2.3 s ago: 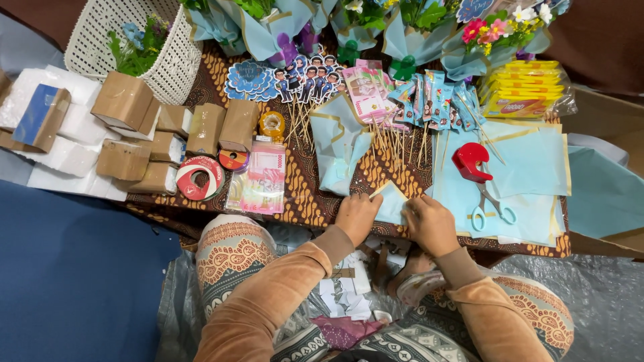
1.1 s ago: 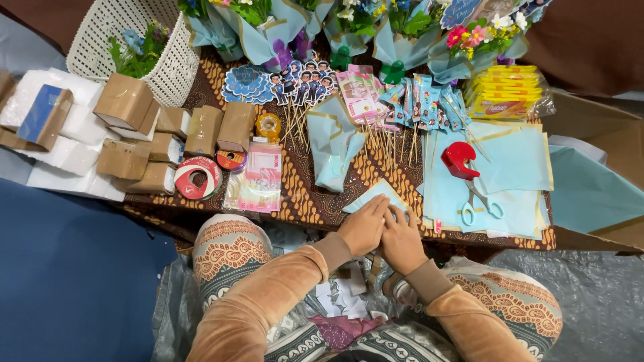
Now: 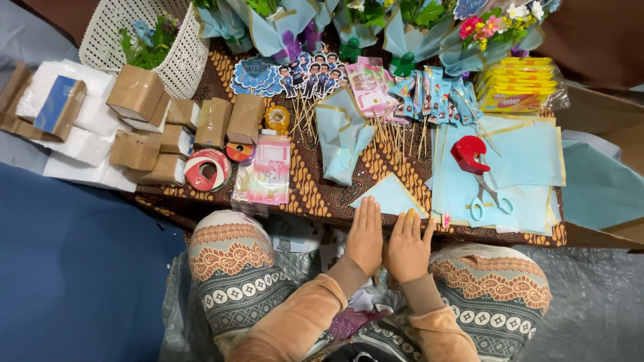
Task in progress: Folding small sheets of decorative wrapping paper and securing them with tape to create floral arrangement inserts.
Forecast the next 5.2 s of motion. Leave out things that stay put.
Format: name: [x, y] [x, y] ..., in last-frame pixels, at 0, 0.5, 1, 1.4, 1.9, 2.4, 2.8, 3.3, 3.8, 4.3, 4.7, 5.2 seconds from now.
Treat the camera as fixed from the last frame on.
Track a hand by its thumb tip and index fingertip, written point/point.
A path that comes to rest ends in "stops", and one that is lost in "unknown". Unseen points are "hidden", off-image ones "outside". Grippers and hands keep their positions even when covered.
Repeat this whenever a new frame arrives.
small folded light blue wrapping paper with gold edge: [389, 196] [389, 197] [395, 193] [399, 191] [396, 152] [394, 151] [407, 160] [411, 171] [395, 155] [397, 157] [404, 159] [416, 162]
left hand: [375, 237]/[378, 205] [364, 247]/[361, 210] [389, 210]/[383, 206] [397, 202]/[385, 200] [392, 166]/[389, 162] [389, 163]/[383, 156] [391, 167]/[389, 170] [394, 171]/[399, 166] [391, 164]/[386, 157] [390, 178]/[387, 182] [395, 171]/[384, 172] [392, 171]/[390, 167]
right hand: [398, 235]/[402, 214] [387, 232]/[399, 206] [403, 221]/[405, 213] [409, 219]/[411, 209] [399, 184]/[400, 179] [388, 168]/[395, 164] [388, 164]/[397, 171] [404, 174]/[417, 162] [399, 174]/[401, 166] [402, 169]/[408, 171] stops

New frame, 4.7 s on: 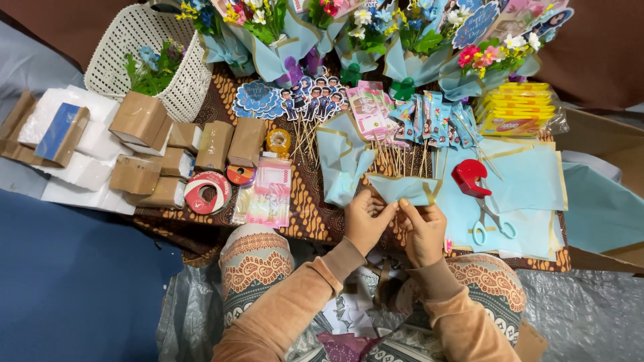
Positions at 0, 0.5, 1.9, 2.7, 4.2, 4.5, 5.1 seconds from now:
small folded light blue wrapping paper with gold edge: [406, 190] [418, 194] [416, 191] [400, 192] [397, 195] stops
left hand: [396, 203]/[386, 203] [394, 203]/[392, 199] [394, 203]/[392, 197] [405, 225]/[394, 214] [400, 206]/[393, 196] [402, 209]/[390, 194] [402, 213]/[390, 193]
right hand: [402, 200]/[406, 203] [400, 200]/[406, 200] [393, 215]/[401, 194] [412, 203]/[413, 206] [406, 203]/[408, 203] [403, 203]/[406, 203] [398, 199]/[403, 206]

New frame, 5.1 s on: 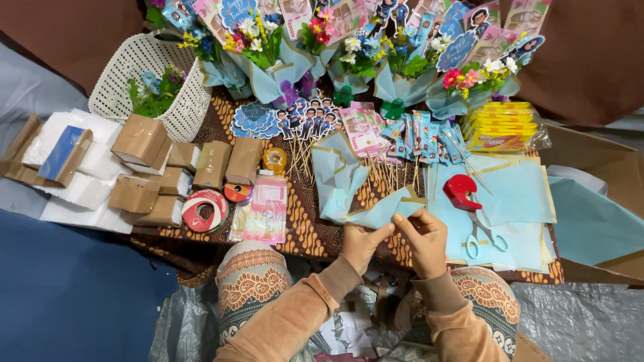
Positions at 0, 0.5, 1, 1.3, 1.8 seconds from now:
small folded light blue wrapping paper with gold edge: [390, 209] [403, 210] [401, 206] [407, 206] [409, 209]
left hand: [398, 228]/[386, 208] [388, 222]/[384, 214] [387, 218]/[379, 208] [391, 222]/[381, 215] [392, 224]/[387, 214]
right hand: [392, 213]/[398, 220] [396, 214]/[399, 213] [404, 216]/[407, 217] [406, 216]/[411, 214] [401, 218]/[407, 212]

